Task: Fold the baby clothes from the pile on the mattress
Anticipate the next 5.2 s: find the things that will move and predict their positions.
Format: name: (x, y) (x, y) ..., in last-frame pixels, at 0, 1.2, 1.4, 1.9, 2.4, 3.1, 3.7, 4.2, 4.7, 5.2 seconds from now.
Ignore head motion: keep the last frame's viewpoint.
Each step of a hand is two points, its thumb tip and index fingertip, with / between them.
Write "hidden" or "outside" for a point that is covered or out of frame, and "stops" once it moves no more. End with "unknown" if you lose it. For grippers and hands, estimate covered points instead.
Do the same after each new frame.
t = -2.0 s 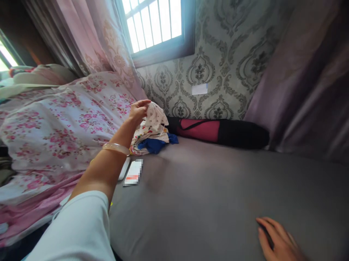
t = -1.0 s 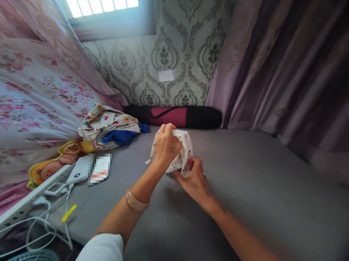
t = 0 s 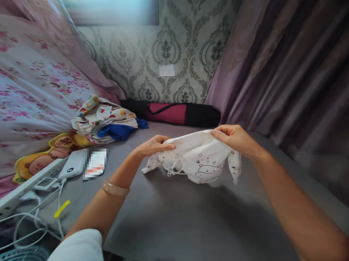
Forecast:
white baby wrap shirt with hippo print: (192, 155) (209, 132) (206, 148) (200, 145) (208, 146) (206, 138) (204, 133) (208, 148) (201, 174) (195, 176)
left hand: (175, 148)/(171, 149) (188, 112)/(184, 114) (192, 123)/(186, 125) (187, 120)/(185, 123) (188, 118)/(184, 121) (191, 118)/(188, 119) (189, 111)/(187, 112) (183, 122)/(183, 118) (182, 132)/(178, 134) (182, 147)/(180, 149)
right hand: (211, 132)/(211, 137) (256, 113)/(244, 118) (243, 123)/(235, 127) (238, 124)/(233, 126) (243, 128)/(237, 131) (233, 125)/(230, 127) (231, 117)/(231, 121) (244, 133)/(239, 132) (231, 137)/(227, 139) (213, 153)/(213, 154)

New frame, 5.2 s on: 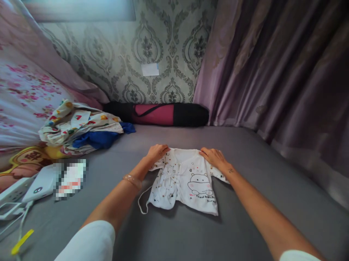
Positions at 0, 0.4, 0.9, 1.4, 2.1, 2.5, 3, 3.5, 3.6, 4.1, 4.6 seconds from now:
white baby wrap shirt with hippo print: (184, 179) (182, 172) (181, 165) (184, 165) (183, 164) (182, 163) (177, 162) (178, 162) (178, 162) (180, 160) (183, 162)
left hand: (169, 149)/(167, 152) (168, 145)/(166, 148) (168, 142)/(167, 143) (172, 144)/(172, 143) (145, 155)/(143, 155) (147, 159)/(143, 159) (143, 142)/(143, 144) (139, 145)/(139, 143) (141, 146)/(140, 143) (174, 172)/(175, 172) (173, 173)/(174, 173)
right hand: (201, 153)/(202, 155) (197, 149)/(198, 150) (196, 145)/(197, 146) (207, 145)/(212, 153) (231, 156)/(229, 156) (225, 150)/(224, 147) (180, 163)/(180, 156) (179, 164)/(180, 157) (179, 164)/(180, 156) (179, 178)/(181, 176) (188, 168)/(187, 168)

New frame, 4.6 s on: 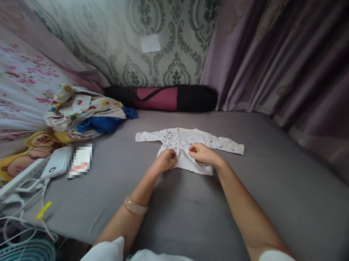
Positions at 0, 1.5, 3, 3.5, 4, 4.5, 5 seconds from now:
left hand: (175, 160)/(176, 160) (157, 152)/(158, 154) (171, 141)/(175, 142) (179, 141)/(182, 141) (178, 143)/(182, 145) (180, 142)/(180, 144) (176, 133)/(179, 133)
right hand: (190, 156)/(189, 155) (188, 136)/(185, 137) (187, 137)/(186, 138) (188, 141)/(187, 141) (188, 138)/(185, 139) (184, 142)/(183, 140) (189, 139)/(187, 139)

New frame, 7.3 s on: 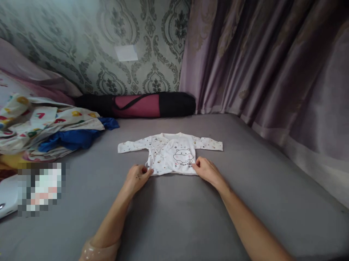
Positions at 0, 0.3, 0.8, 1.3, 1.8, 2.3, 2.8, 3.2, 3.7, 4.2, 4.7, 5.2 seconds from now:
left hand: (152, 169)/(146, 175) (150, 168)/(147, 165) (150, 168)/(149, 170) (167, 166)/(172, 167) (162, 169)/(168, 170) (176, 174)/(177, 162) (147, 154)/(147, 156) (150, 154)/(149, 157) (148, 154)/(147, 157) (146, 154)/(145, 153) (166, 166)/(161, 155) (168, 168)/(165, 157)
right hand: (194, 164)/(197, 167) (193, 163)/(194, 160) (194, 160)/(193, 160) (202, 157)/(194, 152) (202, 156)/(195, 150) (183, 168)/(186, 156) (175, 149)/(174, 151) (167, 140)/(167, 141) (168, 140)/(167, 140) (168, 139)/(167, 140) (170, 155)/(172, 147) (169, 163)/(168, 152)

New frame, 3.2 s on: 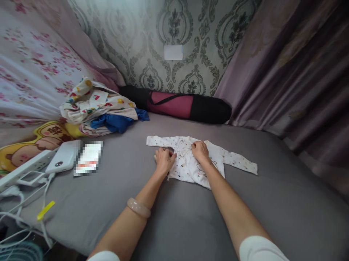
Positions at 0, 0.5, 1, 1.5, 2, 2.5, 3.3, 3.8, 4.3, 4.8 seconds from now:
left hand: (175, 154)/(173, 157) (172, 154)/(171, 157) (171, 154)/(170, 153) (190, 172)/(185, 159) (192, 176)/(189, 162) (193, 176)/(189, 164) (218, 157)/(218, 151) (223, 160)/(218, 151) (149, 137)/(146, 138) (151, 141)/(146, 142)
right hand: (193, 145)/(192, 146) (194, 145)/(193, 145) (194, 144)/(193, 145) (195, 162)/(197, 153) (193, 170)/(193, 158) (198, 167)/(197, 157) (256, 167)/(256, 167) (259, 167)/(258, 164) (226, 152)/(224, 150) (184, 143)/(181, 139)

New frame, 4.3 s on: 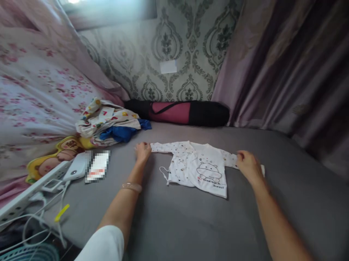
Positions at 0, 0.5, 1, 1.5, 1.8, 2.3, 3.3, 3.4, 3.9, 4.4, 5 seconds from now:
left hand: (150, 143)/(147, 145) (152, 148)/(148, 149) (149, 141)/(149, 143) (146, 146)/(146, 147) (147, 147)/(146, 147) (164, 144)/(164, 140) (157, 150)/(155, 145) (155, 150)/(153, 145) (166, 148)/(166, 144) (194, 169)/(189, 158) (191, 184)/(181, 168)
right hand: (225, 153)/(224, 151) (183, 147)/(181, 144) (176, 149)/(181, 143) (175, 149)/(180, 143) (175, 149)/(180, 143) (214, 149)/(216, 145) (240, 166)/(244, 160) (244, 167)/(247, 161) (230, 160)/(230, 153) (194, 154)/(194, 148) (180, 153)/(179, 147)

